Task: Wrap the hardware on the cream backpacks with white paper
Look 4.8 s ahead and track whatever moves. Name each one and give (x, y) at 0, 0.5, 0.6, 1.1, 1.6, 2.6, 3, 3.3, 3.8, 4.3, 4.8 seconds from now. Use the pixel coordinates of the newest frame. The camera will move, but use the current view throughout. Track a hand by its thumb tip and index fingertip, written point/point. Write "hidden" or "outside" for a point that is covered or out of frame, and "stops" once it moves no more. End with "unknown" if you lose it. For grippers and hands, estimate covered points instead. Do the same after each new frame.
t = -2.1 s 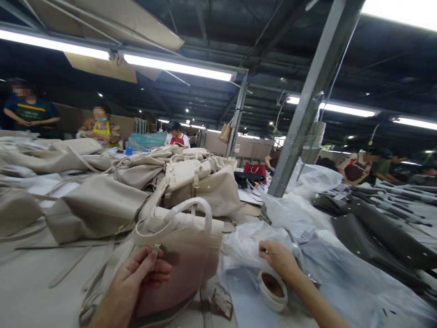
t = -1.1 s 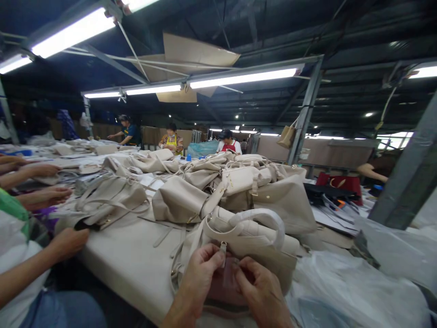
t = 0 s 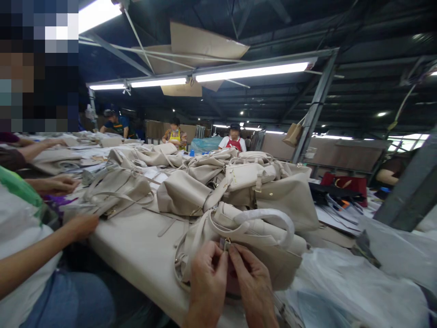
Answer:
cream backpack with gold zipper pull: (246, 255) (244, 257) (245, 256) (242, 257) (242, 251) (241, 252) (240, 254) (240, 251) (238, 252) (239, 250) (241, 247)
small piece of white wrapping paper: (226, 252) (227, 256) (225, 254) (223, 263) (222, 256) (223, 251) (222, 257) (221, 259) (220, 257) (219, 258) (222, 246)
left hand: (227, 251)/(225, 265) (230, 251)/(215, 249) (230, 252)/(214, 246) (225, 250)/(223, 260) (224, 249)/(219, 259) (226, 263)/(236, 258) (220, 246)/(226, 269) (226, 248)/(225, 264) (226, 248)/(221, 261) (219, 245)/(223, 262) (225, 246)/(219, 258)
right hand: (229, 247)/(224, 248) (234, 253)/(235, 265) (232, 252)/(234, 268) (223, 249)/(222, 255) (225, 243)/(226, 256) (224, 244)/(223, 252) (226, 243)/(225, 260) (225, 243)/(225, 259) (224, 247)/(221, 258) (222, 245)/(225, 258) (224, 244)/(222, 253)

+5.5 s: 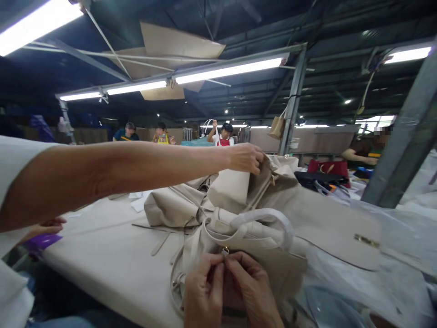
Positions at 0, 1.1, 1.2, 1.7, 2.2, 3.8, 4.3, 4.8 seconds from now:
left hand: (224, 265)/(229, 265) (231, 250)/(229, 269) (231, 248)/(231, 266) (233, 245)/(232, 265) (229, 258)/(228, 282) (228, 255)/(227, 268) (225, 256)/(230, 276) (222, 262)/(229, 280)
right hand: (226, 257)/(227, 269) (227, 249)/(227, 268) (231, 249)/(227, 266) (232, 251)/(228, 262) (225, 256)/(229, 268) outside unknown

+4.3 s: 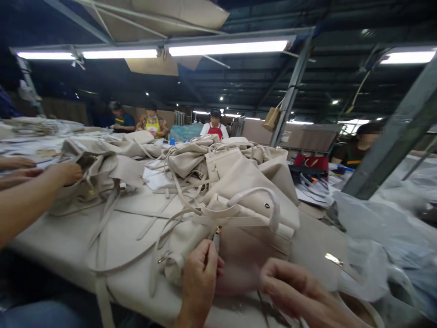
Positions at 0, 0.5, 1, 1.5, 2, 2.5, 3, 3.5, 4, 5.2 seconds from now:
left hand: (218, 243)/(221, 262) (214, 249)/(220, 266) (213, 252)/(218, 238) (215, 250)/(214, 244) (212, 253)/(219, 231) (217, 244)/(218, 241) (220, 246)/(219, 241) (214, 248)/(204, 236) (215, 253)/(207, 244) (218, 250)/(210, 250)

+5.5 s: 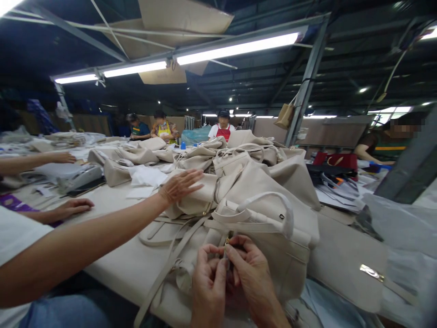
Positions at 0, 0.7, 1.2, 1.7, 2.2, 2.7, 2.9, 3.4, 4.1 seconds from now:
left hand: (226, 255)/(219, 254) (196, 251)/(198, 254) (202, 266)/(210, 265) (218, 265)/(224, 268) (224, 260)/(224, 269) (226, 262)/(223, 266) (228, 262)/(227, 265) (237, 262)/(234, 271) (231, 271)/(235, 275)
right hand: (228, 243)/(232, 245) (285, 223)/(299, 192) (279, 217)/(283, 200) (256, 265)/(248, 262) (229, 256)/(229, 254) (225, 278)/(229, 257) (229, 281)/(229, 262) (242, 277)/(235, 282) (239, 291)/(225, 284)

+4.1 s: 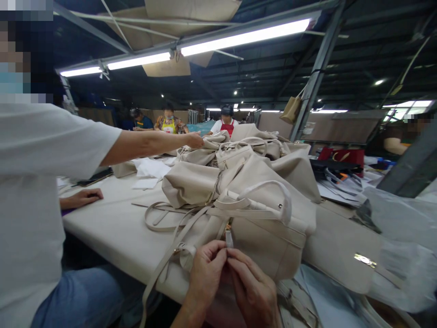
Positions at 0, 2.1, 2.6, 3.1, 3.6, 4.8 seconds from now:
small piece of white wrapping paper: (229, 240) (223, 242) (222, 240) (222, 240) (221, 242) (222, 238)
left hand: (229, 251)/(233, 255) (229, 248)/(227, 260) (224, 251)/(225, 261) (224, 249)/(221, 261) (222, 250)/(219, 267) (219, 247)/(221, 265)
right hand: (236, 268)/(224, 261) (255, 278)/(264, 294) (223, 248)/(231, 264) (224, 247)/(235, 256) (222, 247)/(216, 250) (219, 245)/(225, 265)

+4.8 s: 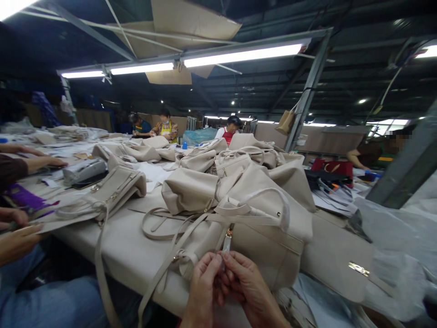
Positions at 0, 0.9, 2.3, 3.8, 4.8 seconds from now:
left hand: (222, 254)/(224, 272) (234, 249)/(229, 257) (232, 240)/(230, 250) (231, 241)/(230, 252) (229, 247)/(229, 239)
right hand: (223, 252)/(228, 273) (240, 244)/(232, 237) (236, 232)/(227, 236) (225, 230)/(227, 237) (230, 222)/(231, 224)

